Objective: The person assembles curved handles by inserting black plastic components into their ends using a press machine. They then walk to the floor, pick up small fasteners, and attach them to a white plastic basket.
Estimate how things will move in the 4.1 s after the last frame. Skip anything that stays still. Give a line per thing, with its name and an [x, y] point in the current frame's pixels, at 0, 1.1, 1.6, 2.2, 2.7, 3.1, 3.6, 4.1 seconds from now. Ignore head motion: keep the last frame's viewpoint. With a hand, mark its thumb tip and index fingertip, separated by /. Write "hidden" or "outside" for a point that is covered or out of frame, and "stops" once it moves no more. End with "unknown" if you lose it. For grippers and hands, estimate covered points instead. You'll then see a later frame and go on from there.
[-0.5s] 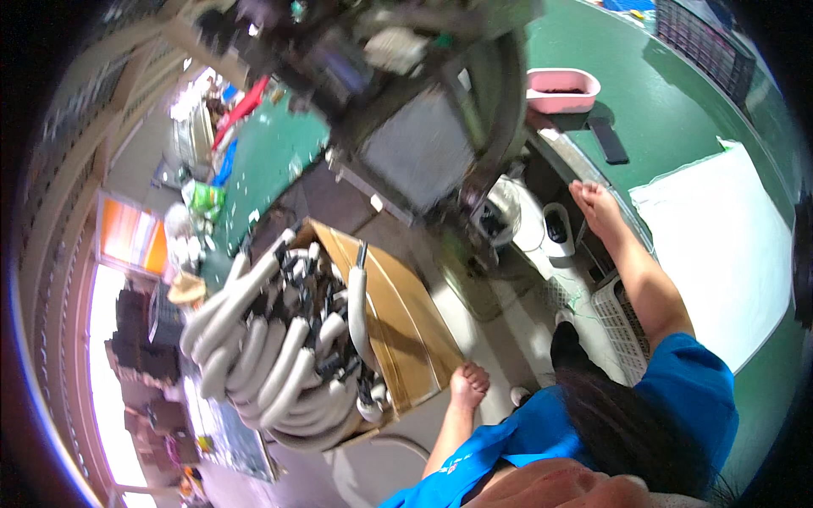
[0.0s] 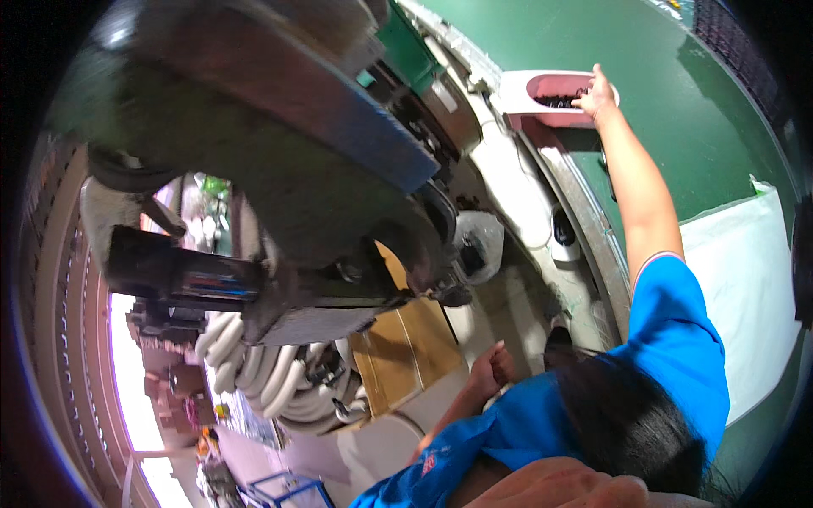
white woven plastic sack: [743, 292] [743, 292] [743, 292] [743, 292] [743, 292] [743, 292] [737, 332] [771, 346]
left hand: [498, 343]/[489, 362] [473, 243]/[468, 241] [507, 255]/[492, 245] [528, 285]/[509, 259] [528, 272]/[527, 264] [591, 299]/[593, 293] [610, 305]/[613, 301] [616, 301]/[618, 302]
right hand: [591, 64]/[584, 74] [574, 262]/[572, 261] [574, 261]/[573, 260] [572, 262]/[574, 261] [570, 265]/[571, 265] [613, 262]/[628, 238] [652, 342]/[674, 310] [773, 351]/[772, 352]

